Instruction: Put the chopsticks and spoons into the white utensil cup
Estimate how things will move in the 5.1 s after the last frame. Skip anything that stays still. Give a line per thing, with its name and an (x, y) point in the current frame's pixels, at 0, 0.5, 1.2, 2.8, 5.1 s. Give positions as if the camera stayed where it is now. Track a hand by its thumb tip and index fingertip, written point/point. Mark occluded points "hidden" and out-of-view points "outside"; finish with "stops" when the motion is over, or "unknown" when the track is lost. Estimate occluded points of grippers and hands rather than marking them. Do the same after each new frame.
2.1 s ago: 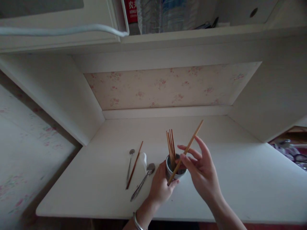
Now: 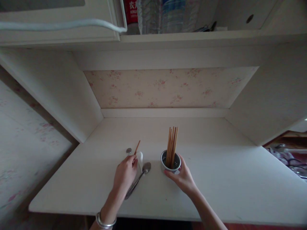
brown wooden chopstick: (134, 157) (134, 157) (145, 135) (168, 147) hidden
left hand: (136, 160)/(138, 159) (133, 157)/(135, 160) (146, 136)/(147, 134) (167, 149)/(168, 154) unknown
right hand: (166, 170)/(173, 153) (166, 170)/(173, 154) (166, 170)/(172, 154) (166, 170)/(172, 153) (139, 179)/(136, 176)

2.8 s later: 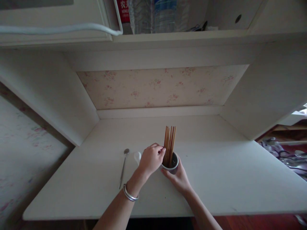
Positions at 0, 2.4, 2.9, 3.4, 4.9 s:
large metal spoon: hidden (133, 183) (127, 177) (171, 152) (175, 152)
right hand: (163, 168)/(170, 152) (137, 179)/(134, 176) (133, 173)/(130, 174) (171, 153)/(172, 153) (165, 167)/(170, 154)

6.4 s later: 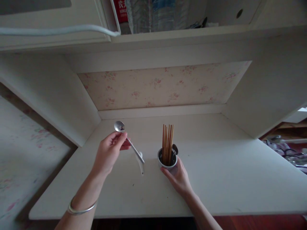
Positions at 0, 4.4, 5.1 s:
slender metal spoon: (130, 142) (184, 119) (184, 119)
white ceramic soup spoon: (141, 163) (164, 159) (189, 130)
left hand: (128, 134)/(128, 137) (170, 173)/(164, 156) (170, 173)/(166, 156)
right hand: (164, 168)/(170, 154) (169, 158)/(169, 164) (164, 168)/(168, 154)

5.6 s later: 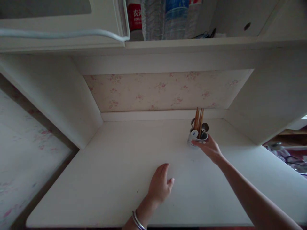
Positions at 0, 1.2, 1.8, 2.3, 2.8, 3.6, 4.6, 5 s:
left hand: (171, 179)/(170, 165) (173, 181)/(175, 173) (173, 180)/(175, 172) (170, 175)/(173, 175) (167, 176)/(172, 174) (166, 177)/(172, 176) stops
right hand: (193, 141)/(197, 135) (193, 145)/(201, 137) (193, 145)/(198, 141) (196, 157)/(203, 155) (169, 168)/(167, 171) (171, 171)/(168, 174) stops

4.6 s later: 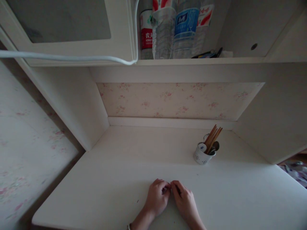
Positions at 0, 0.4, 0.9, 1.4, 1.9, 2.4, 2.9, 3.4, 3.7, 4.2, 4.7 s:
left hand: (168, 190)/(173, 190) (167, 191)/(173, 191) (168, 190)/(172, 190) (167, 191)/(173, 191) (167, 191)/(173, 190) (167, 192)/(173, 191) (167, 191)/(173, 191) (167, 192)/(173, 191) (167, 191)/(173, 191) (170, 191)/(173, 192) (166, 181)/(166, 180)
right hand: (172, 184)/(169, 188) (172, 185)/(169, 188) (172, 184)/(169, 188) (172, 184)/(169, 187) (172, 184)/(170, 188) (172, 184)/(169, 189) (172, 184)/(169, 188) (172, 184)/(169, 188) (172, 185)/(170, 189) (199, 161)/(218, 158) (190, 157)/(197, 150)

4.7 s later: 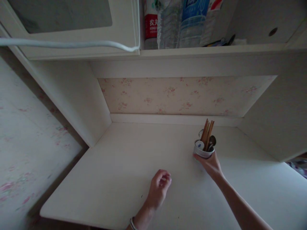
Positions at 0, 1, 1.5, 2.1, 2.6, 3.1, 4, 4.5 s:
white perforated utensil cup: (203, 151) (160, 204) (165, 198) (170, 192) (170, 193) (170, 193) (154, 169) (139, 132)
white ceramic soup spoon: (200, 146) (125, 181) (120, 151) (124, 140) (126, 144) stops
bunch of chopsticks and spoons: (207, 135) (140, 167) (124, 147) (120, 140) (122, 139) (121, 139) (118, 140) (118, 140)
left hand: (170, 178)/(170, 177) (140, 156)/(142, 161) (126, 136)/(127, 139) (125, 134)/(122, 134) (127, 133)/(124, 130) unknown
right hand: (194, 154)/(201, 146) (163, 193)/(156, 196) (169, 189)/(161, 192) (175, 188)/(164, 193) (175, 189)/(164, 191) (175, 189)/(165, 192) (163, 191)/(162, 171) (163, 191)/(162, 191)

